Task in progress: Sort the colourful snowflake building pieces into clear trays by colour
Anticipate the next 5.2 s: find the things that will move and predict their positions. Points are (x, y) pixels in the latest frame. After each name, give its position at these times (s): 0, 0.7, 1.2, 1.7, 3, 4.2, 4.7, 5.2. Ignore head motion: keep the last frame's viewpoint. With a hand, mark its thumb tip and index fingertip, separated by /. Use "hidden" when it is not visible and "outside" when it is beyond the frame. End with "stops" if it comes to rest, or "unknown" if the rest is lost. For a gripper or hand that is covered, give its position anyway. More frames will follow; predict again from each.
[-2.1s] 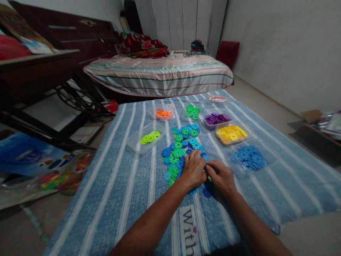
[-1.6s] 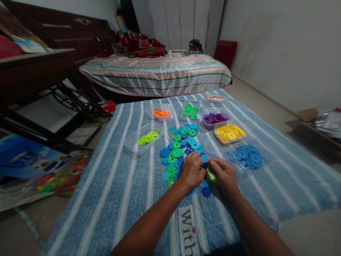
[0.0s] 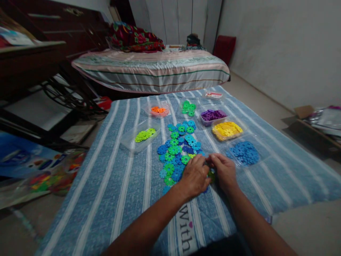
lime green snowflake piece: (212, 174) (208, 170) (149, 129) hidden hidden hidden hidden hidden
left hand: (210, 180)/(210, 173) (205, 172)/(206, 173) (150, 128)/(152, 127) (191, 159)/(189, 157) (170, 138)/(168, 142) (162, 147)/(160, 147) (159, 145)/(161, 145) (142, 132)/(143, 127)
right hand: (210, 155)/(208, 158) (210, 156)/(208, 158) (209, 156)/(207, 159) (208, 157)/(205, 160) (206, 159)/(204, 161) (204, 161)/(203, 163) stops

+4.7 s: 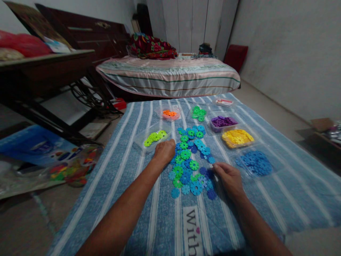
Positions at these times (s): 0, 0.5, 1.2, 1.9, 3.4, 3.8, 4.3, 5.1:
pile of blue and green snowflake pieces: (191, 161) (191, 161) (191, 161) (193, 155) (189, 151) stops
left hand: (170, 146)/(171, 146) (156, 133)/(157, 128) (190, 188)/(184, 164) (202, 168)/(196, 152) (191, 167)/(197, 165) (185, 161)/(188, 155) (179, 158)/(180, 152) (172, 159)/(169, 157)
right hand: (214, 166)/(211, 167) (214, 165)/(212, 168) (214, 166)/(212, 168) (214, 165)/(211, 168) (201, 136)/(201, 139) (204, 134)/(202, 138) (202, 134)/(201, 138) (201, 136)/(200, 140)

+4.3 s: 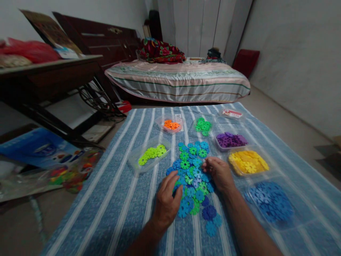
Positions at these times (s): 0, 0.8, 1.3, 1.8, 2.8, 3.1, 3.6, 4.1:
green snowflake piece: hidden (169, 181) (169, 181) (169, 181) (169, 181) (169, 183) (170, 185) (189, 144)
left hand: (179, 186)/(181, 178) (171, 182)/(168, 179) (171, 182)/(169, 178) (171, 182)/(170, 177) (172, 184)/(170, 180) (171, 186)/(166, 183) (169, 185)/(165, 185) (187, 142)/(186, 141)

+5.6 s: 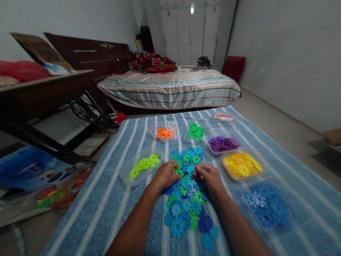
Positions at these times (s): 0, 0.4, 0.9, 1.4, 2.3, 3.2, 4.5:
green snowflake piece: (180, 171) (185, 159) hidden hidden hidden hidden hidden
left hand: (180, 177)/(178, 173) (184, 158)/(183, 158) (186, 153)/(185, 152) (188, 160)/(185, 158) (187, 137)/(187, 137) (179, 163)/(177, 164) (175, 158)/(175, 157)

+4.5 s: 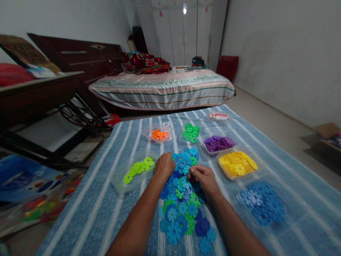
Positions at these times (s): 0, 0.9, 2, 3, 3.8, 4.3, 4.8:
green snowflake piece: (174, 162) (175, 163) (184, 135) hidden hidden hidden hidden
left hand: (170, 160)/(171, 160) (174, 159)/(170, 161) (179, 138)/(182, 139) (181, 164)/(179, 161) (190, 155)/(188, 160) (211, 163)/(213, 166) (181, 165)/(179, 161)

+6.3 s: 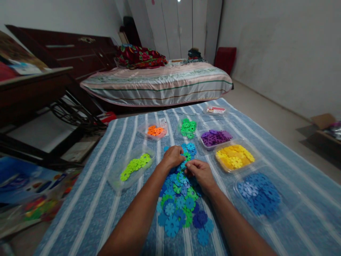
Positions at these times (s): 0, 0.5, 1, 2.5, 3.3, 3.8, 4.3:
left hand: (184, 158)/(183, 157) (186, 158)/(185, 155) (187, 155)/(185, 158) (186, 178)/(183, 169) (183, 182)/(181, 173) (172, 172)/(170, 174) (181, 179)/(178, 172)
right hand: (186, 163)/(186, 170) (186, 163)/(186, 170) (186, 163)/(186, 169) (194, 160)/(193, 162) stops

